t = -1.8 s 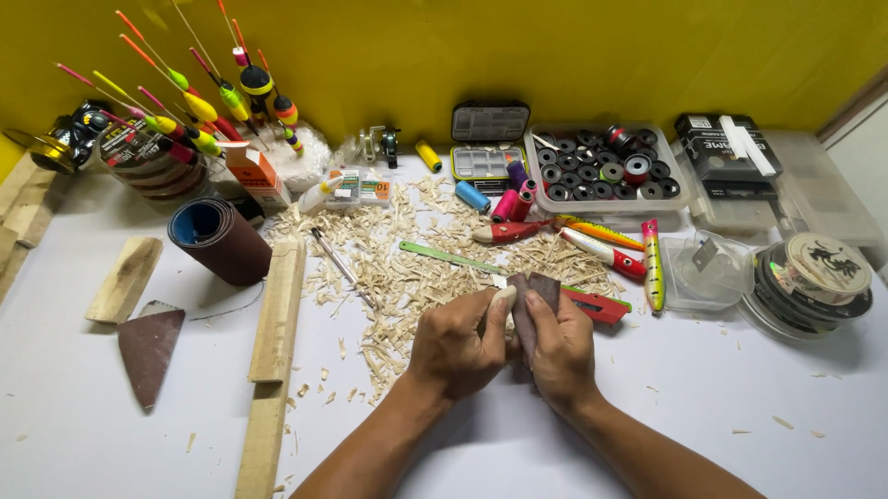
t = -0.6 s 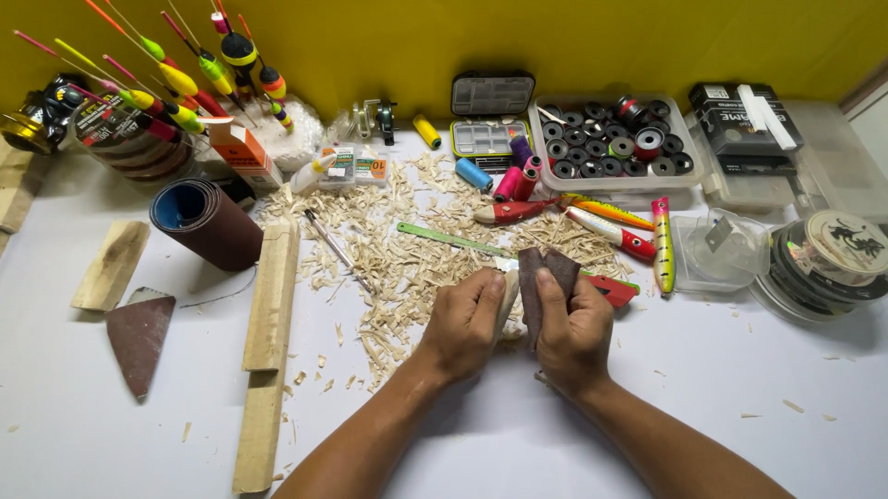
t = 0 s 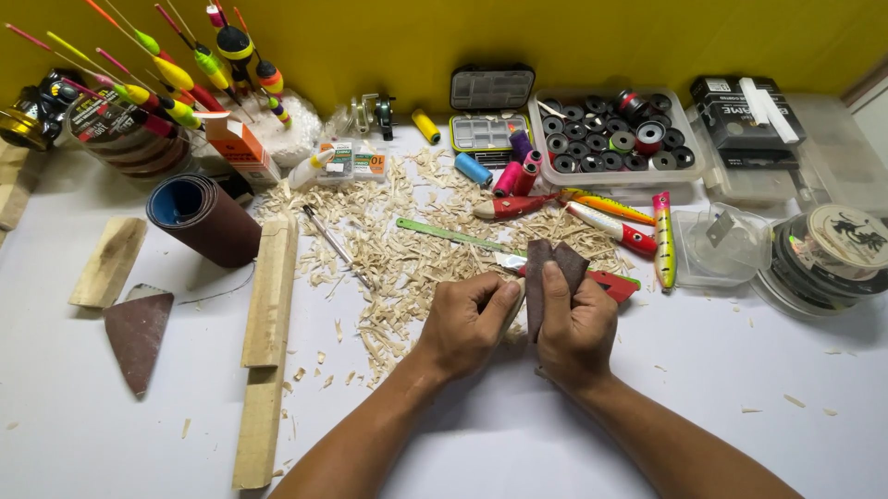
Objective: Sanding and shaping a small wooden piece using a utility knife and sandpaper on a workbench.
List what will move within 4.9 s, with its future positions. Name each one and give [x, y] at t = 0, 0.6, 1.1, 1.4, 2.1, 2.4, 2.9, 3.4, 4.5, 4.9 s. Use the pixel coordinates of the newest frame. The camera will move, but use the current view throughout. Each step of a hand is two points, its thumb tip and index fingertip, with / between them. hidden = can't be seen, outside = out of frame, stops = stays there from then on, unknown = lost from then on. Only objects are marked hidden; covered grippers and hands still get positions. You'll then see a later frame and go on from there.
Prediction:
right hand: [557, 267]/[545, 309] [554, 264]/[545, 310] [552, 264]/[536, 318] [550, 263]/[535, 318] stops

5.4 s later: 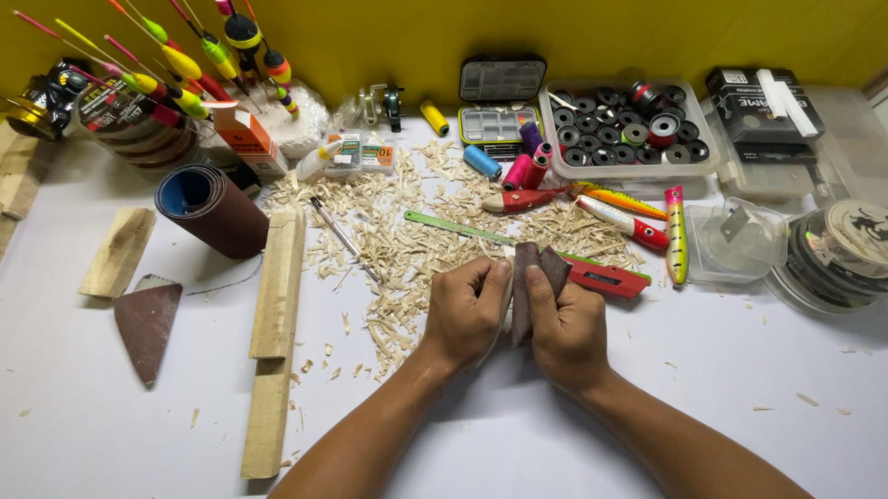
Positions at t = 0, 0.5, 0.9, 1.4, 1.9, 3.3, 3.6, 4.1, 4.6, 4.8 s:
folded brown sandpaper: [533, 276] [553, 264] [551, 265] [547, 274] [548, 275] [554, 270] [543, 286] [555, 274] [616, 186] [606, 186]
small carved wooden lure body: [505, 298] [517, 298] [516, 300] [515, 305] [514, 304] [515, 303] [512, 302] [518, 304] [553, 235] [546, 230]
left hand: [502, 262]/[506, 298] [519, 268]/[522, 304] [521, 270]/[520, 309] [520, 271]/[519, 308] [516, 271]/[512, 311] [518, 273]/[516, 309] [515, 269]/[511, 309] [519, 271]/[516, 310] [561, 185]/[518, 251] [550, 181]/[508, 247]
right hand: [523, 264]/[518, 326] [562, 260]/[539, 324] [558, 265]/[541, 321] [554, 276]/[540, 325] [557, 274]/[541, 330] [560, 270]/[543, 323] [547, 285]/[539, 338] [560, 278]/[551, 331] [613, 170]/[638, 268] [602, 168]/[629, 269]

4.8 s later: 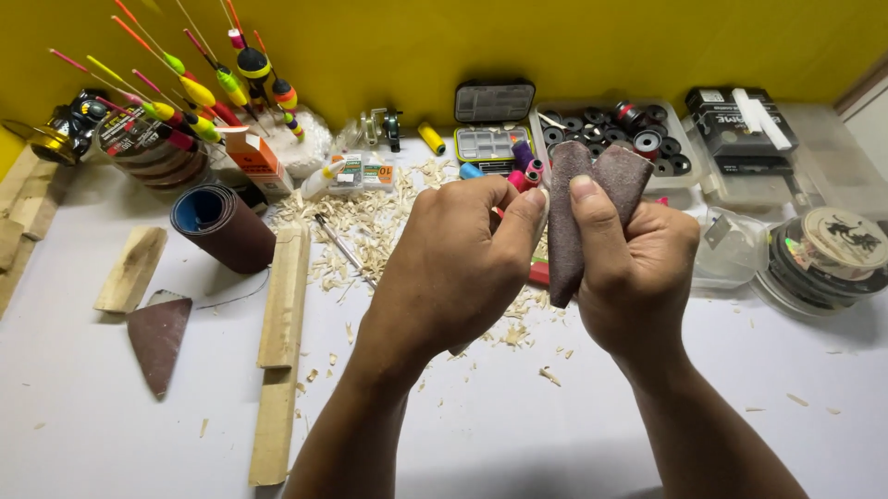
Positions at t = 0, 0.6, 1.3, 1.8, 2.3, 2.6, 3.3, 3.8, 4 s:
folded brown sandpaper: [587, 198] [555, 190] [550, 217] [564, 212] [573, 203] [556, 225] [588, 196] [578, 204] [574, 212]
small carved wooden lure body: [534, 238] [475, 315] [492, 271] [506, 266] [530, 244] [534, 243] [542, 240] [536, 236] [535, 232]
left hand: [537, 194]/[501, 254] [511, 196]/[503, 251] [495, 210]/[493, 260] [505, 211]/[499, 270] [519, 215]/[523, 268] [519, 212]/[509, 266] [532, 215]/[505, 272] [526, 208]/[499, 266] [526, 206]/[500, 265]
right hand: [583, 182]/[611, 272] [551, 176]/[555, 250] [545, 208]/[539, 269] [556, 197]/[539, 269] [572, 197]/[566, 259] [553, 199]/[541, 274] [588, 183]/[601, 259] [575, 197]/[589, 274] [574, 201]/[573, 282]

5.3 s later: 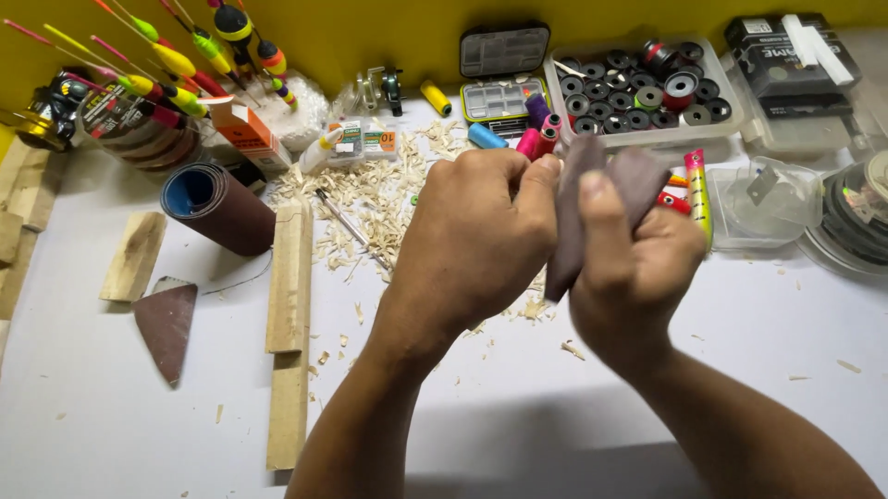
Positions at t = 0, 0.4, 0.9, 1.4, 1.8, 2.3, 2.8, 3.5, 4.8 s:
folded brown sandpaper: [595, 195] [614, 184] [604, 186] [609, 178] [590, 197] [581, 208] [583, 213] [605, 186] [599, 200]
small carved wooden lure body: hidden hidden [566, 188] [559, 189] [554, 191] [552, 185] [555, 197] [561, 215] hidden
left hand: [550, 161]/[523, 235] [563, 164]/[526, 237] [554, 165]/[525, 237] [560, 171]/[521, 242] [544, 160]/[520, 239] [539, 162]/[503, 231] [542, 174]/[506, 235] [555, 193]/[489, 248] [547, 195]/[482, 243]
right hand: [594, 179]/[595, 276] [613, 171]/[616, 261] [605, 172]/[616, 261] [608, 164]/[621, 252] [586, 182]/[615, 260] [582, 192]/[601, 274] [577, 200]/[578, 296] [601, 171]/[608, 261] [598, 186]/[623, 264]

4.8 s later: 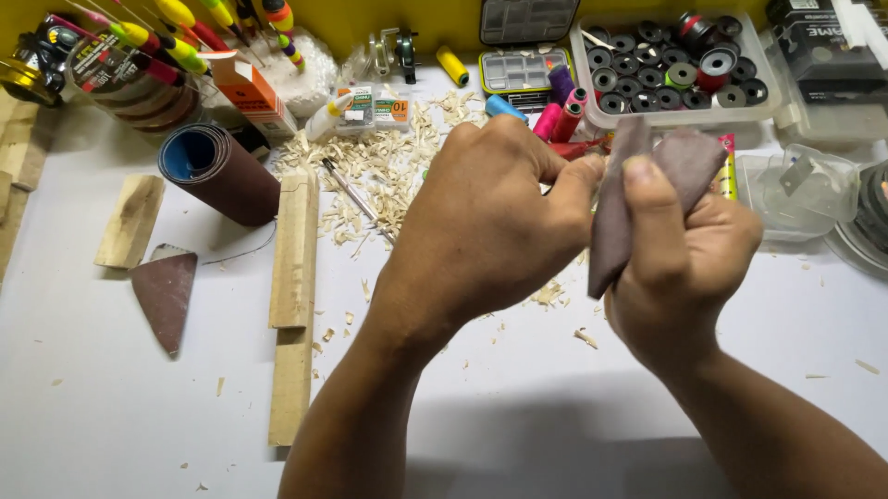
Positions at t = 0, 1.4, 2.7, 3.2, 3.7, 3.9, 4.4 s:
folded brown sandpaper: [641, 180] [652, 173] [649, 187] [633, 205] [640, 222] [651, 196] [647, 193]
left hand: [585, 172]/[511, 222] [596, 170]/[513, 221] [604, 168]/[518, 223] [594, 168]/[508, 218] [608, 167]/[519, 219] [609, 173]/[520, 225] [602, 169]/[516, 224]
right hand: [641, 165]/[663, 252] [652, 155]/[657, 248] [653, 172]/[665, 253] [635, 188]/[628, 251] [638, 205]/[624, 291] [654, 178]/[659, 261] [643, 171]/[679, 242]

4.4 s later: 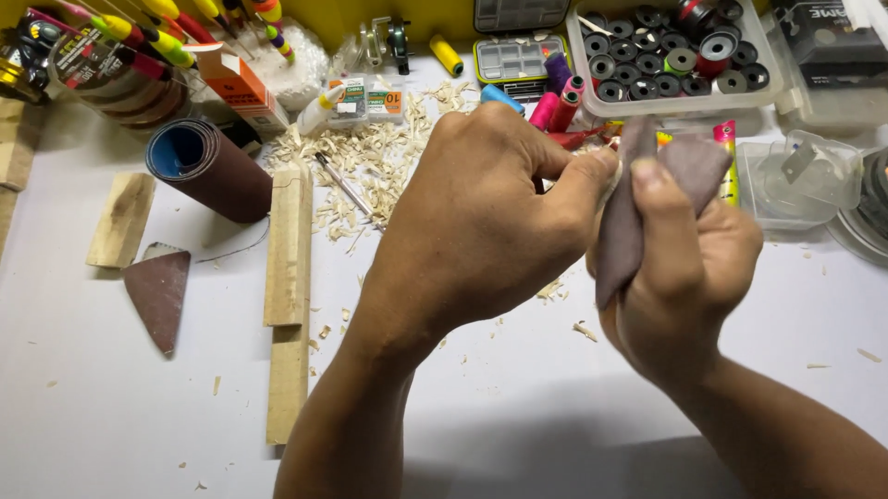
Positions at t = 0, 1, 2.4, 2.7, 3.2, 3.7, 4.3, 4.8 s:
folded brown sandpaper: [645, 184] [660, 182] [637, 181] [620, 106] [597, 102] [568, 75] [489, 84] [520, 62]
small carved wooden lure body: [609, 191] [626, 180] [546, 250] [545, 219] [540, 206] [533, 200] [638, 217] [580, 181]
left hand: [599, 161]/[510, 219] [617, 157]/[528, 221] [591, 149]/[598, 227] [563, 99]/[592, 165] [554, 94]/[528, 183] [492, 97]/[500, 191] [442, 74]/[493, 124] [502, 54]/[518, 40]
right hand: [641, 162]/[679, 235] [666, 170]/[665, 239] [674, 166]/[664, 245] [635, 330]/[601, 118] [628, 403]/[545, 246] [558, 270]/[539, 194] [626, 245]/[626, 179] [575, 214]/[559, 162]

